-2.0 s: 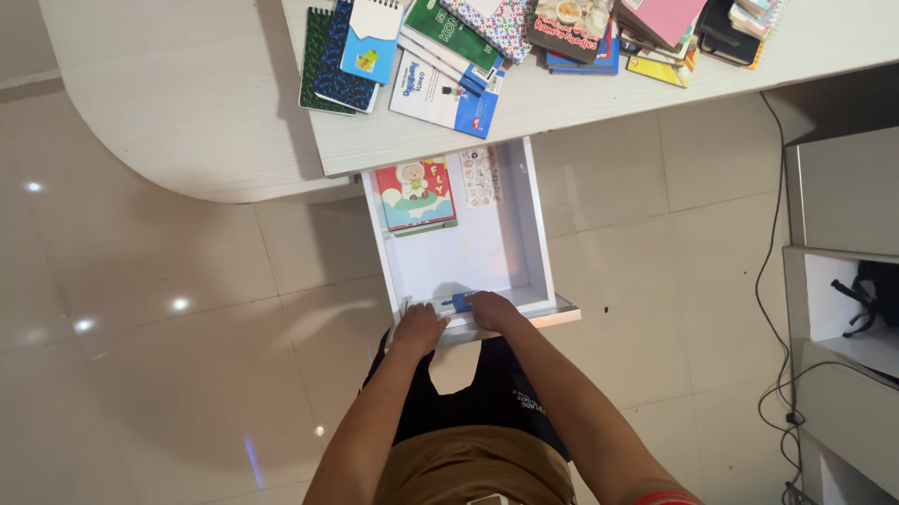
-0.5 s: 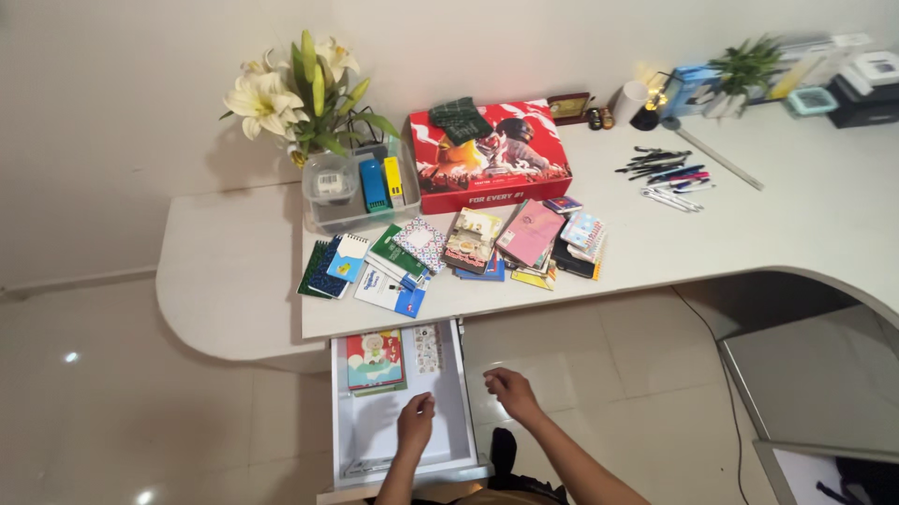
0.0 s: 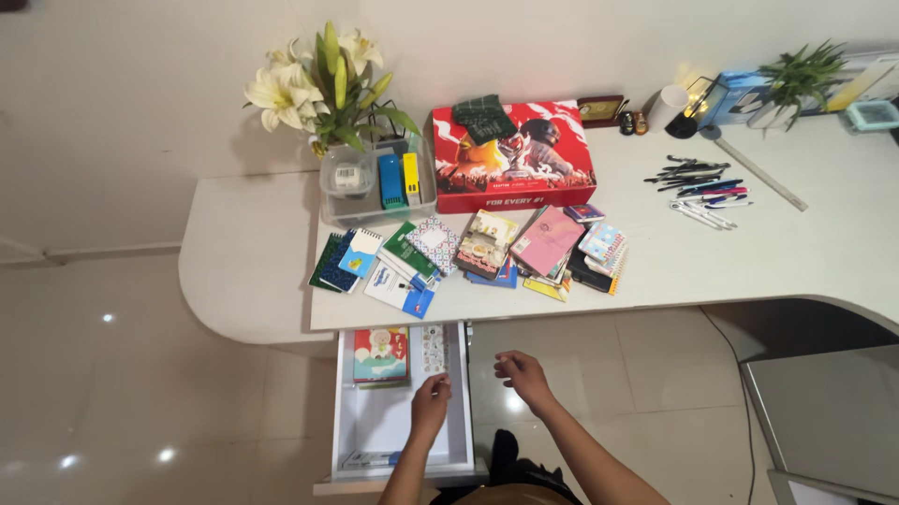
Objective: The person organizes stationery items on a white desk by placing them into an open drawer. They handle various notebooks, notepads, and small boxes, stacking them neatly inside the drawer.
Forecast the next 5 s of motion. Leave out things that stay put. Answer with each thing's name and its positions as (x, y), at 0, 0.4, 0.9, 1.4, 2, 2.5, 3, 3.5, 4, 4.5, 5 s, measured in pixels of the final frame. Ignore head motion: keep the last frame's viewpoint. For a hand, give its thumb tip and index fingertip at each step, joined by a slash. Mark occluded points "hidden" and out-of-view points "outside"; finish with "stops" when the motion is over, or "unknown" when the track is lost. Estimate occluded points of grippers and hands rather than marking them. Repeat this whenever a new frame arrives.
white and blue paperback with a small figure: (399, 290) (399, 290) (401, 286) (407, 286) (410, 301) (400, 284) (360, 326) (365, 369) (366, 389) (376, 416) (389, 447)
left hand: (447, 374)/(448, 369) (426, 334)/(425, 332) (419, 296)/(416, 318) (421, 296)/(425, 309) (414, 314)/(421, 309) (353, 293)/(363, 291) (314, 338)/(318, 322) (312, 369)/(310, 365) (327, 379)/(326, 374) (341, 408)/(342, 398) (352, 439)/(358, 440)
right hand: (504, 354)/(496, 354) (478, 324)/(471, 325) (479, 301)/(475, 303) (466, 343)/(462, 343) (444, 316)/(437, 326) (417, 313)/(418, 303) (369, 357)/(380, 338) (391, 369)/(391, 368) (389, 398)/(388, 382) (396, 419)/(391, 408) (417, 445)/(408, 438)

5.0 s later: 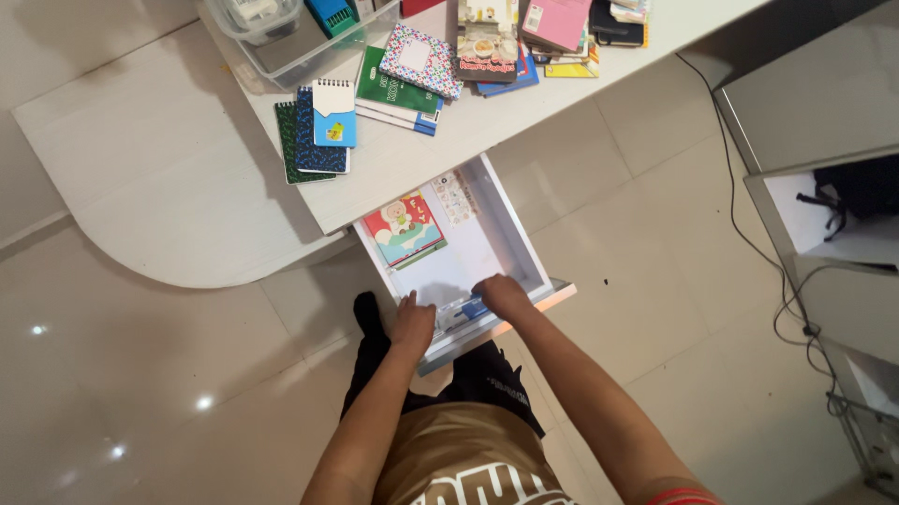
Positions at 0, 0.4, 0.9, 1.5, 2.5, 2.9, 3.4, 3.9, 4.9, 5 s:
left hand: (424, 318)/(429, 315) (432, 327)/(430, 332) (459, 321)/(447, 315) (466, 319)/(446, 310) (397, 288)/(388, 272) (368, 217)/(358, 190) (357, 155)/(336, 128) (279, 41)/(283, 60) (290, 30)/outside (294, 32)/outside
right hand: (490, 295)/(476, 293) (488, 303)/(474, 301) (487, 298)/(487, 293) (486, 305)/(490, 298) (468, 269)/(465, 259) (441, 224)/(439, 216) (433, 141)/(436, 134) (433, 106)/(446, 100) (422, 99)/(444, 104) (423, 97)/(443, 105)

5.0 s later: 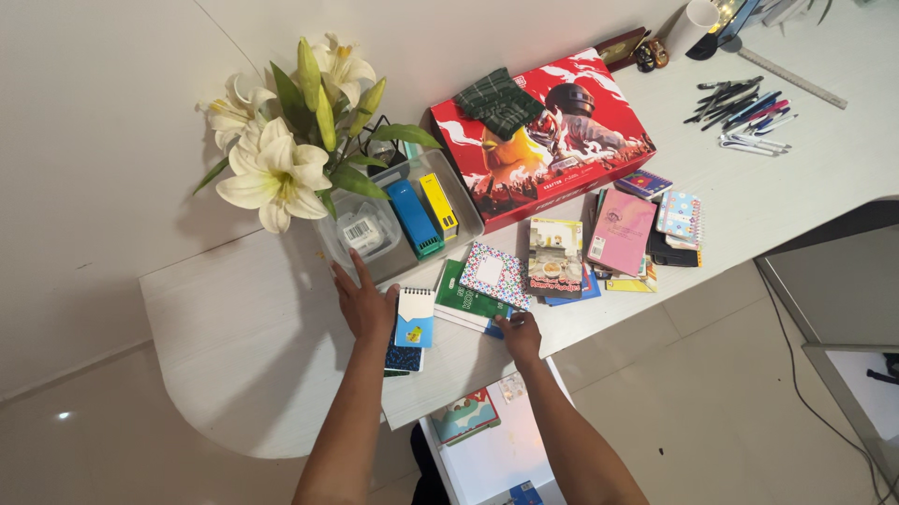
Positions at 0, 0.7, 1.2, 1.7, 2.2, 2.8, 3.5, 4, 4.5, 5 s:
yellow Doraemon comic book: (468, 321) (468, 321) (468, 321) (468, 321) (468, 320) (487, 326) (486, 416) (509, 487) outside outside
green notebook with white lettering: (475, 296) (482, 308) (490, 311) (476, 288) (489, 290) stops
left hand: (397, 286)/(352, 250) (448, 386)/(416, 351) (443, 395)/(430, 374) (460, 411)/(454, 392) (458, 404)/(453, 386) (458, 329)/(443, 318) (446, 441)/(451, 423) (468, 503)/(468, 485) outside outside
right hand: (496, 316)/(512, 319) (511, 314)/(516, 325) (524, 324)/(519, 324) (489, 330)/(512, 308) (496, 314)/(504, 330) (515, 324)/(513, 333) (520, 402)/(518, 418) (558, 483)/(553, 465) outside outside

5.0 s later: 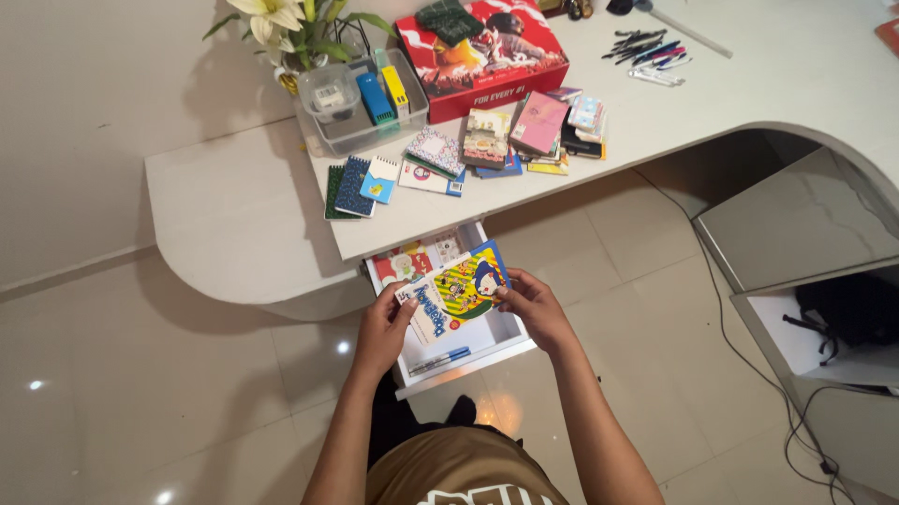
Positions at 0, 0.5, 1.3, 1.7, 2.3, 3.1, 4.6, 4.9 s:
yellow Doraemon comic book: (454, 292) (454, 311) (452, 306) (448, 330) (449, 335) (444, 344) stops
left hand: (416, 301)/(414, 290) (424, 310)/(422, 297) (432, 315)/(428, 310) (423, 344)/(425, 338) (434, 351)/(434, 346) (413, 356)/(419, 342) (411, 363)/(413, 351) (411, 350)/(412, 339)
right hand: (500, 290)/(494, 275) (490, 307)/(492, 289) (475, 307)/(481, 303) (470, 327)/(469, 322) (481, 331)/(478, 320) (483, 346)/(484, 337) (495, 355)/(494, 347) (486, 340)/(483, 331)

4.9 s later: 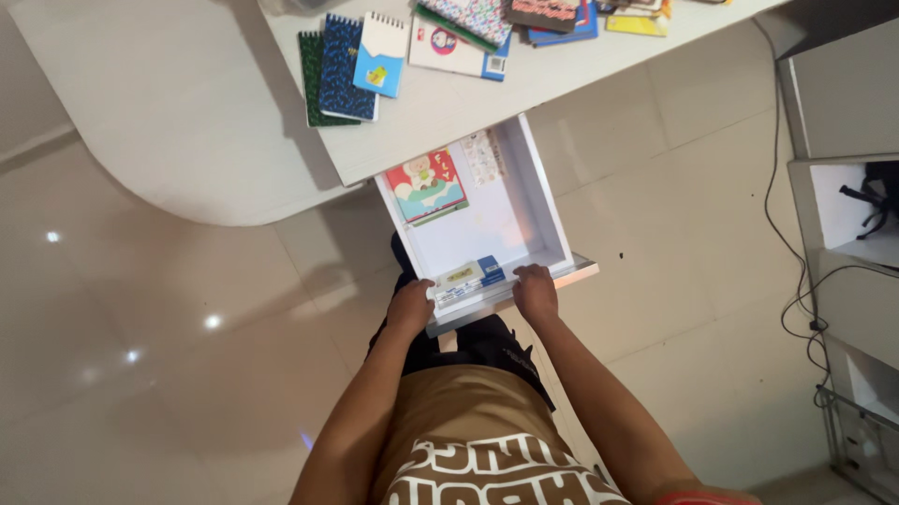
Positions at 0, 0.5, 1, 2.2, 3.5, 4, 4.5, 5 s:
yellow Doraemon comic book: (466, 274) (467, 269) (473, 217) hidden (450, 243) stops
white and blue comic book with a round pink picture: (459, 48) (459, 48) (459, 48) (459, 48) (449, 98) (454, 89) (467, 228) (518, 236)
left hand: (431, 301)/(432, 284) (409, 292)/(408, 275) (416, 293)/(415, 278) (419, 236)/(419, 211) (415, 194)/(414, 176) (400, 190)/(382, 156) (436, 219)/(430, 206) (442, 270)/(437, 260)
right hand: (518, 284)/(516, 272) (499, 268)/(494, 265) (521, 217)/(506, 211) (499, 209)/(490, 193) (481, 114)/(467, 85) (500, 111)/(497, 90) (507, 228)/(502, 217) (559, 254)/(552, 239)

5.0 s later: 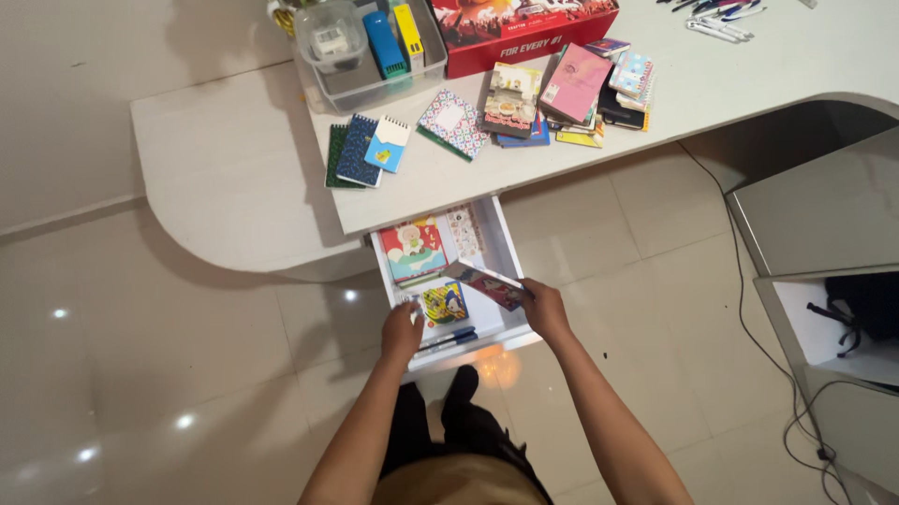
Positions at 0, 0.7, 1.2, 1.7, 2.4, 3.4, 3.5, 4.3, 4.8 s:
yellow Doraemon comic book: (437, 306) (446, 304) (452, 311) (457, 327) (457, 324) hidden hidden hidden hidden
white and blue comic book with a round pink picture: (487, 283) (487, 259) (492, 268) (489, 271) (465, 299) (456, 323) (456, 324) (453, 325) (446, 329)
left hand: (421, 317)/(417, 308) (437, 309)/(433, 286) (436, 308)/(439, 301) (439, 338)/(445, 331) (447, 337)/(441, 332) (452, 338)/(441, 326) (452, 339)/(441, 330) (450, 339)/(437, 323) (438, 338)/(428, 305)
right hand: (522, 298)/(516, 285) (515, 272)/(510, 262) (520, 279)/(517, 268) (515, 281)/(509, 270) (491, 294)/(482, 290) (481, 320)/(482, 319) (478, 320)/(485, 316) (469, 326)/(479, 311) (483, 317)/(490, 307)

